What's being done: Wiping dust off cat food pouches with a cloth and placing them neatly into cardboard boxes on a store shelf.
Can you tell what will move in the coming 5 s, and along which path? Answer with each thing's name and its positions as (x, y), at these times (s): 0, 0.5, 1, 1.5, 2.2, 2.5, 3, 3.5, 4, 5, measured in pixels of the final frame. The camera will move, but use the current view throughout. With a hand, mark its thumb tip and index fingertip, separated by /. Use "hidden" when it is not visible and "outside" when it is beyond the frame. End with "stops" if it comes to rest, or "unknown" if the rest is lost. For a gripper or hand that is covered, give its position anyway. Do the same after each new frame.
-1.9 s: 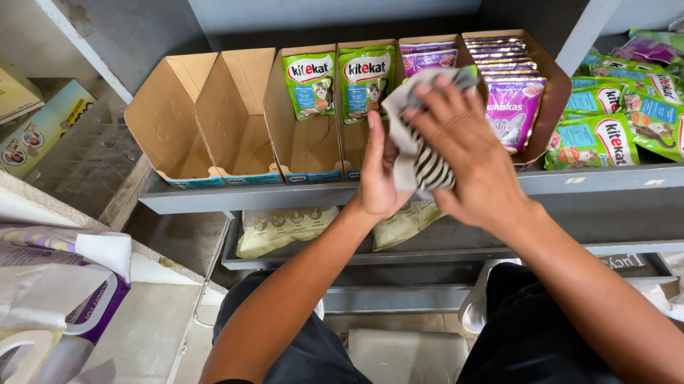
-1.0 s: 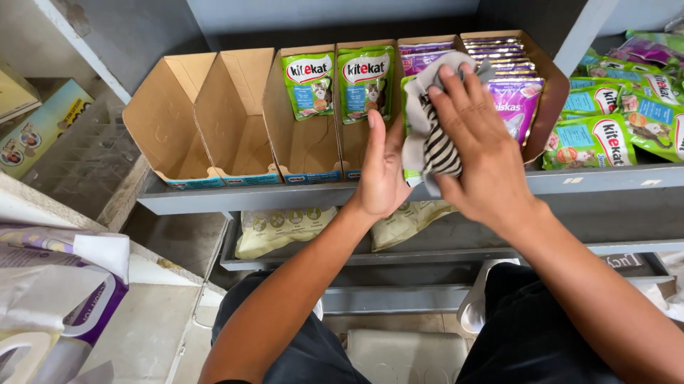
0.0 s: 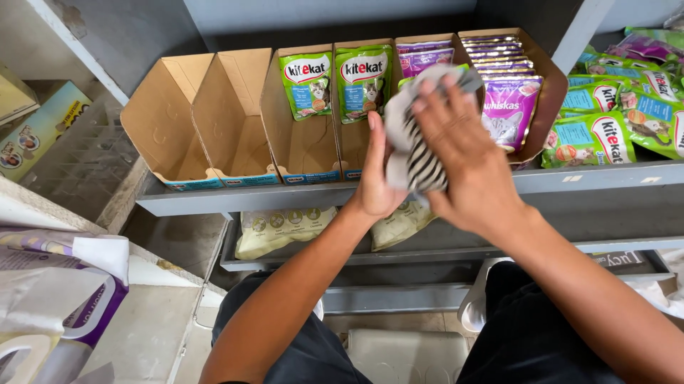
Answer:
grey and black striped cloth: (423, 133) (423, 135) (417, 140) (427, 122) (424, 122) (423, 127) (422, 132) (409, 147) (436, 122) (437, 120)
green Kitekat pouch: (433, 117) (430, 98) (431, 97) (420, 111) (421, 114) (423, 113) (429, 99) (420, 98) (420, 120) (417, 118)
left hand: (372, 118)/(427, 97) (361, 114)/(425, 98) (367, 116)/(421, 95) (353, 112)/(424, 89) (355, 114)/(425, 99) (362, 114)/(423, 95) (355, 114)/(418, 99) (352, 114)/(414, 101) (369, 117)/(426, 93) (360, 111)/(427, 89)
right hand: (433, 182)/(417, 101) (433, 178)/(417, 99) (426, 182)/(408, 108) (439, 165)/(419, 88) (433, 171)/(417, 95) (426, 176)/(412, 101) (425, 175)/(409, 103) (424, 192)/(399, 123) (442, 164)/(428, 88) (434, 167)/(428, 87)

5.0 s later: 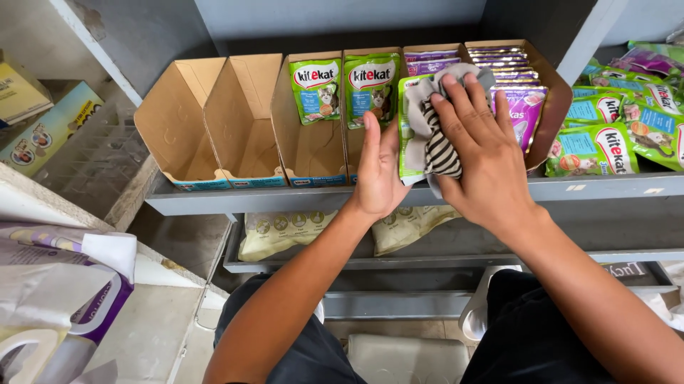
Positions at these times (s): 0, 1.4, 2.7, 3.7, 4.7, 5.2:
grey and black striped cloth: (442, 128) (444, 126) (418, 158) (445, 127) (428, 142) (413, 166)
green Kitekat pouch: (423, 126) (426, 128) (441, 105) (425, 134) (417, 104) (430, 104)
left hand: (367, 118)/(433, 97) (364, 117)/(435, 94) (372, 119)/(436, 113) (374, 122)/(443, 99) (347, 110)/(422, 95) (358, 118)/(435, 116)
right hand: (438, 174)/(434, 95) (441, 172)/(433, 95) (424, 200)/(400, 136) (448, 173)/(435, 96) (431, 187)/(422, 110) (423, 206)/(393, 146)

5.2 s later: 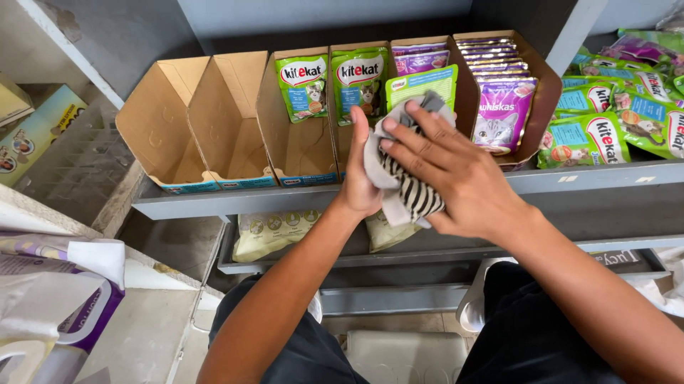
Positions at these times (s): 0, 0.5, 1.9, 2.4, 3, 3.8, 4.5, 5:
grey and black striped cloth: (406, 162) (427, 138) (413, 154) (412, 152) (422, 143) (399, 163) stops
green Kitekat pouch: (422, 98) (405, 103) (406, 91) (413, 94) (402, 99) (399, 88) (371, 84) (369, 82)
left hand: (349, 115)/(427, 111) (334, 111)/(405, 90) (339, 115)/(405, 96) (349, 113)/(424, 101) (333, 111)/(412, 90) (325, 106)/(422, 99) (330, 86)/(385, 60) (324, 89)/(378, 62)
right hand: (417, 203)/(386, 142) (427, 182)/(419, 104) (419, 204)/(399, 130) (425, 195)/(404, 121) (436, 188)/(407, 119) (412, 204)/(382, 147) (414, 199)/(382, 145) (411, 205)/(388, 140)

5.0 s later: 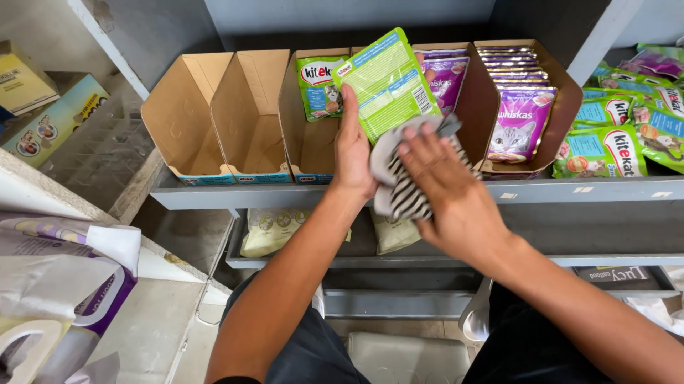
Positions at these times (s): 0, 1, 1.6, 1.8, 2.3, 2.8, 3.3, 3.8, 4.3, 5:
grey and black striped cloth: (411, 169) (460, 128) (423, 154) (455, 142) (513, 152) (547, 102) (417, 217) (385, 197) (383, 200) (380, 200)
green Kitekat pouch: (387, 87) (391, 104) (444, 104) (437, 126) (456, 106) (333, 35) (324, 35) (335, 65) (347, 86) (341, 97)
left hand: (343, 92)/(397, 68) (349, 94)/(392, 74) (380, 113)/(442, 101) (382, 116)/(439, 65) (448, 99)/(468, 22) (313, 15)/(308, 17) (300, 9)/outside (309, 36)/(315, 23) (324, 64)/(328, 49) (347, 62)/(347, 57)
right hand: (422, 210)/(403, 144) (467, 159)/(465, 96) (440, 190)/(413, 124) (411, 189)/(431, 115) (470, 152)/(504, 77) (592, 91)/(577, 52) (419, 219)/(399, 187) (384, 221)/(356, 166) (384, 220)/(360, 168) (385, 221)/(361, 170)

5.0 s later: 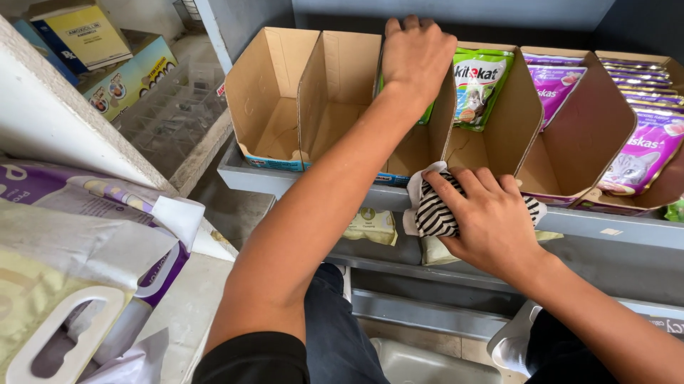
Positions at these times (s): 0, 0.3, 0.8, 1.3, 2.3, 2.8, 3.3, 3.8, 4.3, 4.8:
grey and black striped cloth: (444, 203) (442, 201) (444, 201) (443, 202) (445, 204) (485, 255) (507, 242) (576, 230) (551, 249) outside
green Kitekat pouch: (411, 91) (409, 79) (410, 77) (409, 75) (409, 76) (414, 65) stops
left hand: (425, 54)/(425, 50) (420, 128)/(422, 100) (419, 138)/(419, 103) (420, 113)/(432, 61) (422, 120)/(414, 102) (434, 92)/(446, 94) outside outside outside (574, 98)/(588, 83)
right hand: (443, 225)/(430, 168) (433, 219)/(429, 169) (434, 216)/(430, 168) (443, 222)/(431, 167) (434, 223)/(426, 174) (486, 266)/(463, 227) (492, 264)/(487, 222) (514, 264)/(517, 220) (563, 278)/(534, 219) outside

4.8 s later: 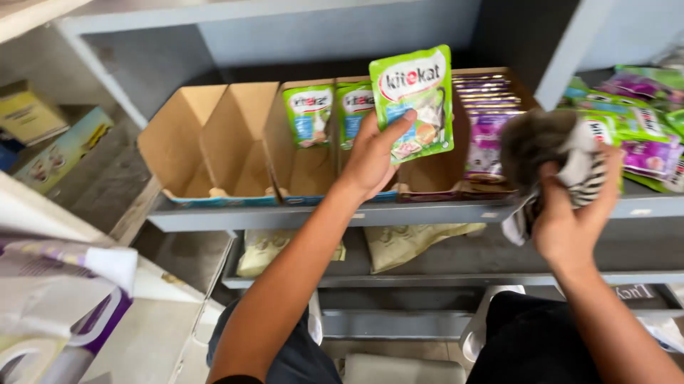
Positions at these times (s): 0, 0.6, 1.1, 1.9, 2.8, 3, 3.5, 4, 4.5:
grey and black striped cloth: (556, 165) (379, 144) (383, 147) (383, 143) (397, 139) (379, 158) (392, 142) (380, 154) (393, 136)
green Kitekat pouch: (415, 103) (376, 99) (392, 107) (397, 106) (390, 124) (396, 116) (387, 137) (397, 120) (385, 145)
left hand: (409, 118)/(419, 103) (316, 115)/(376, 106) (327, 124)/(385, 117) (333, 122)/(393, 114) (335, 129)/(392, 109) (334, 130)/(391, 117) (333, 127)/(392, 111) (331, 129)/(388, 113) (330, 129)/(396, 112)
right hand: (550, 174)/(573, 146) (355, 186)/(370, 115) (376, 181)/(373, 125) (374, 186)/(374, 127) (393, 177)/(389, 112) (373, 197)/(364, 141) (390, 179)/(386, 115) (386, 189)/(369, 136) (392, 175)/(388, 113)

